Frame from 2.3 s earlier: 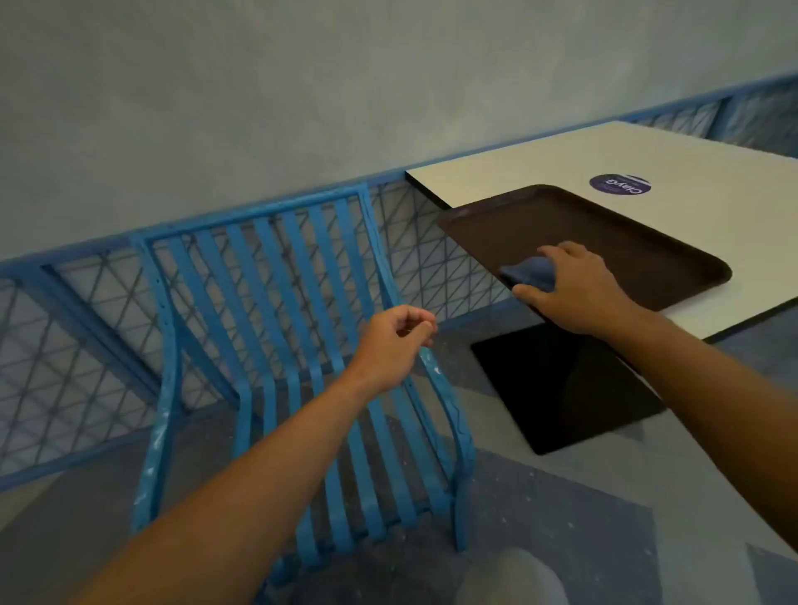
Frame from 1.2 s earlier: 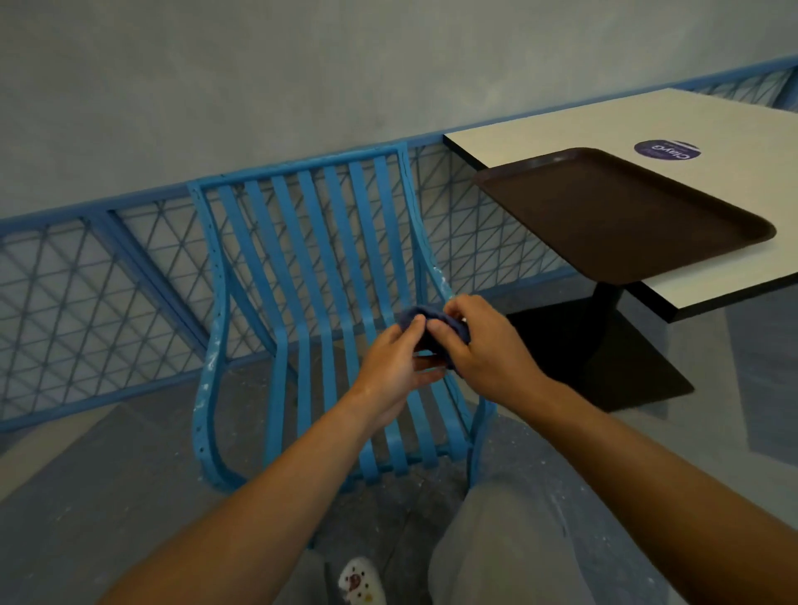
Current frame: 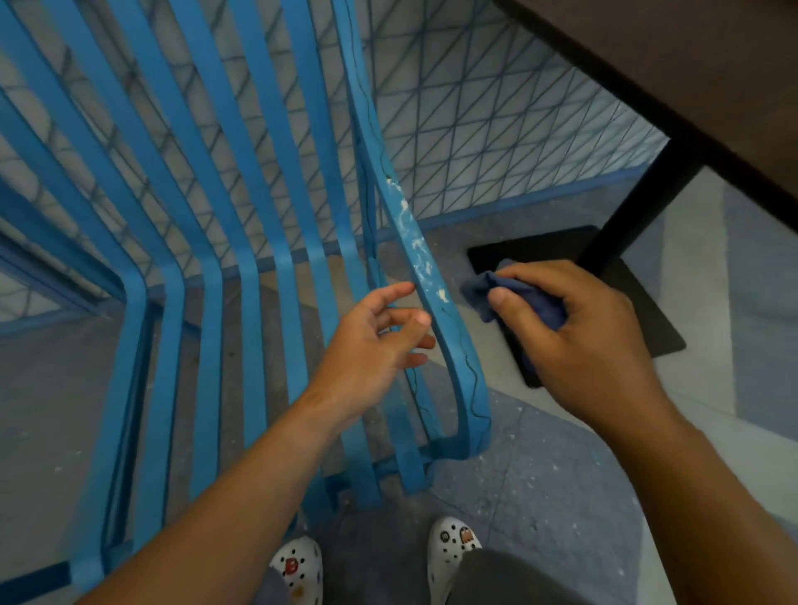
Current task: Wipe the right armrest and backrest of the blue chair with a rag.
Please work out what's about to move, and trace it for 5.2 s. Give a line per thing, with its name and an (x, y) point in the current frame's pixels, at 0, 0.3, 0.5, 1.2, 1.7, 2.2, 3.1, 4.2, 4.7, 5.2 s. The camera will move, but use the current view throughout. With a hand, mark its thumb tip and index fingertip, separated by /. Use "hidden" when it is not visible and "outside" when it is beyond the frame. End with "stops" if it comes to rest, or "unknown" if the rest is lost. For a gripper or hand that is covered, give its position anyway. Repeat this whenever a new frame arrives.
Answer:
dark blue rag: (514, 297) (469, 324) (468, 314) (495, 289) (495, 263) (483, 269) (477, 318) (402, 312) (399, 309) (389, 284)
left hand: (427, 314)/(415, 283) (419, 303)/(414, 269) (405, 287)/(411, 266) (405, 312)/(412, 273) (406, 305)/(408, 267) (413, 323)/(409, 278) (423, 305)/(416, 279) (356, 316)/(365, 301) (369, 324)/(365, 294) (369, 320)/(370, 293)
right hand: (501, 293)/(494, 271) (453, 315)/(442, 316) (435, 313)/(446, 285) (470, 268)/(469, 270) (480, 235)/(476, 242) (468, 243)/(465, 248) (447, 276)/(444, 289) (368, 302)/(367, 302) (371, 289)/(374, 295) (358, 271)/(360, 275)

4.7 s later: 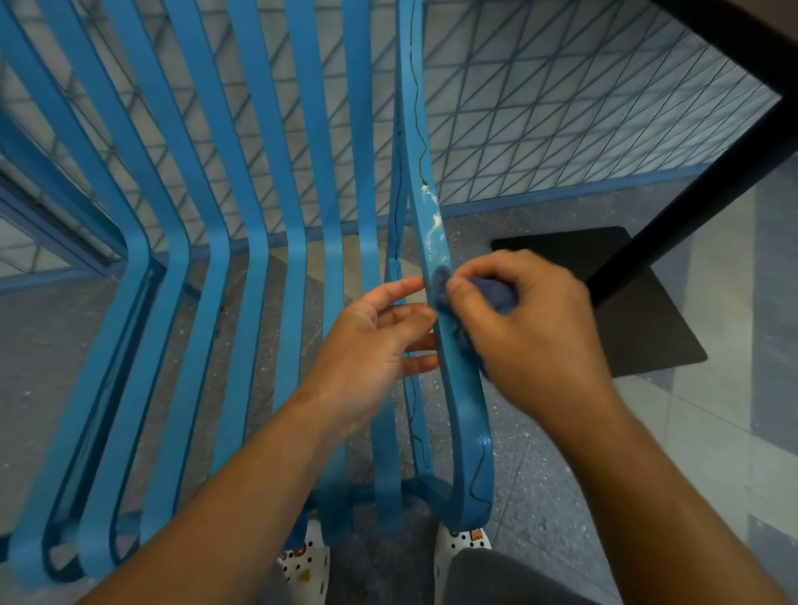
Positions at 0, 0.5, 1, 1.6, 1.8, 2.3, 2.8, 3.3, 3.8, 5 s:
dark blue rag: (480, 299) (465, 270) (480, 257) (489, 247) (461, 234) (513, 220) (452, 205) (455, 205) (465, 170) (464, 298)
left hand: (436, 312)/(431, 279) (437, 307)/(436, 279) (438, 309)/(436, 280) (436, 301)/(431, 279) (438, 306)/(433, 279) (433, 312)/(430, 278) (434, 304)/(432, 276) (443, 301)/(428, 258) (440, 301)/(427, 258) (400, 288)/(408, 295)
right hand: (451, 275)/(452, 282) (433, 253)/(432, 258) (458, 239)/(458, 251) (469, 218)/(465, 228) (438, 217)/(438, 222) (498, 191)/(492, 200) (435, 187)/(431, 191) (445, 183)/(440, 183) (460, 150)/(450, 153) (442, 290)/(436, 279)

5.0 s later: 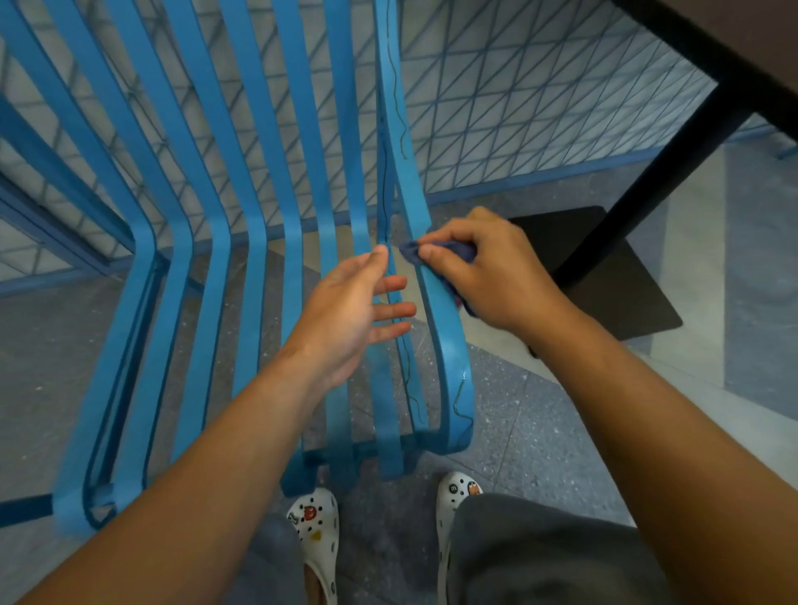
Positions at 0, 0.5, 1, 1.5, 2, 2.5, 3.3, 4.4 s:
dark blue rag: (443, 253) (445, 265) (483, 366) (461, 313) (459, 285) (461, 294) (465, 335) (465, 358)
left hand: (387, 245)/(395, 254) (407, 260)/(420, 266) (419, 273)/(412, 247) (408, 235)/(404, 219) (401, 238)/(385, 214) (408, 257)/(411, 252) (417, 272)/(425, 287) (429, 295)/(423, 310)
right hand: (424, 247)/(418, 239) (421, 257)/(427, 265) (438, 330)/(452, 334) (422, 275)/(433, 283) (427, 259)/(442, 265) (428, 273)/(446, 280) (429, 333)/(452, 327) (432, 372)/(442, 350)

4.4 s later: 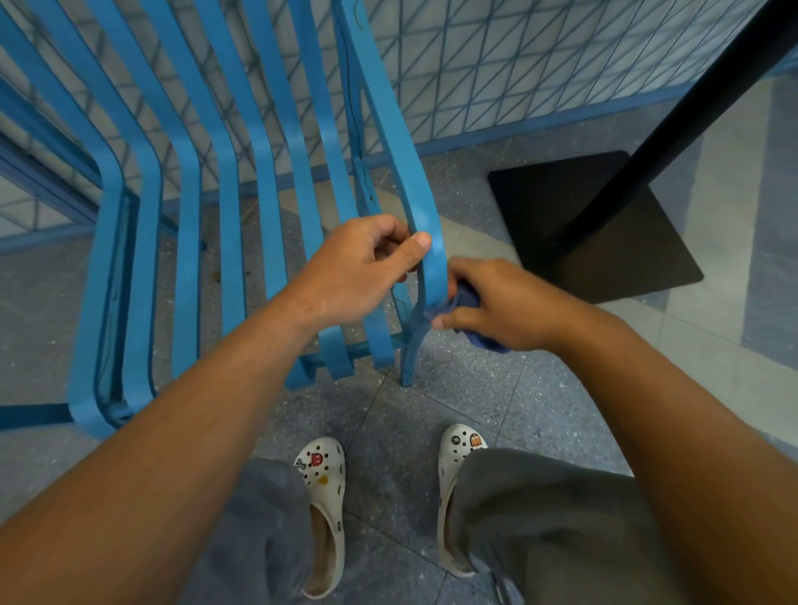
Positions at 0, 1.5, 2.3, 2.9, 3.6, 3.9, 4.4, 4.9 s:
dark blue rag: (466, 306) (466, 302) (448, 320) (461, 318) (464, 269) (452, 261) (458, 296) (495, 331)
left hand: (427, 236)/(421, 254) (440, 277)/(436, 283) (435, 300)/(435, 292) (439, 299)/(434, 294) (401, 202)/(407, 192) (401, 206)/(406, 194) (436, 256)/(439, 264) (422, 300)/(419, 300)
right hand: (431, 320)/(443, 298) (430, 308)/(453, 290) (415, 342)/(427, 317) (421, 332)/(440, 307) (420, 246)/(437, 249) (410, 219)/(437, 232) (413, 301)/(438, 267) (450, 290)/(473, 288)

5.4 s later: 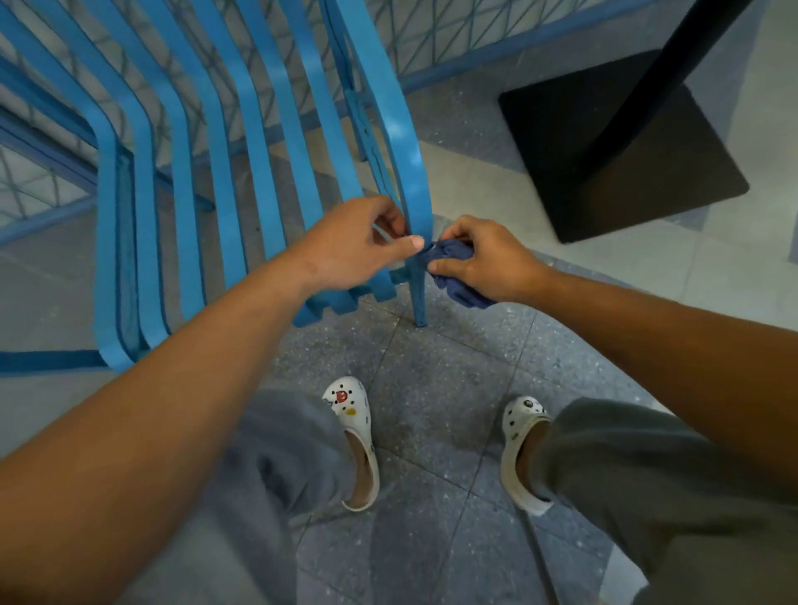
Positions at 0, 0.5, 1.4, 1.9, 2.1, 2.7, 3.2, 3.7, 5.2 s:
dark blue rag: (454, 269) (471, 262) (442, 270) (437, 279) (434, 282) (430, 283) (428, 285) (416, 263) (415, 277)
left hand: (426, 238)/(401, 237) (427, 239)/(405, 235) (429, 236)/(427, 220) (420, 250)/(410, 233) (409, 271)/(395, 242) (407, 289)/(385, 244) (405, 285)/(384, 244) (393, 264)/(369, 221) (391, 256)/(364, 225)
right hand: (429, 265)/(442, 246) (450, 250)/(460, 243) (414, 259)/(434, 252) (412, 265)/(438, 265) (411, 269)/(434, 267) (419, 274)/(432, 271) (418, 273)/(427, 271) (402, 252)/(413, 251) (401, 272)/(414, 264)

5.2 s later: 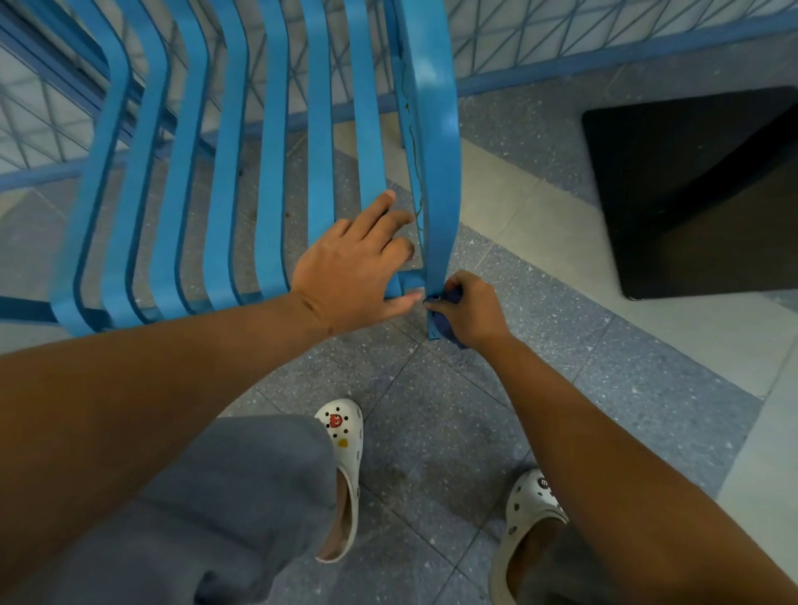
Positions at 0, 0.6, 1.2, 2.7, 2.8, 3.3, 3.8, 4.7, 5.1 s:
dark blue rag: (444, 313) (445, 303) (446, 317) (447, 306) (445, 320) (442, 322) (445, 319) (459, 360) (427, 357)
left hand: (419, 291)/(395, 245) (421, 288)/(390, 247) (424, 288)/(394, 249) (426, 299)/(421, 295) (426, 299)/(421, 296) (429, 297)/(421, 293) (430, 302)/(426, 298) (429, 316)/(426, 300) (423, 340)/(428, 314)
right hand: (428, 304)/(446, 298) (428, 295)/(450, 292) (425, 302)/(446, 300) (435, 310)/(446, 304) (432, 321)/(446, 320) (434, 326)/(446, 323) (432, 317)/(444, 313) (455, 340)/(460, 345) (439, 336)/(437, 335)

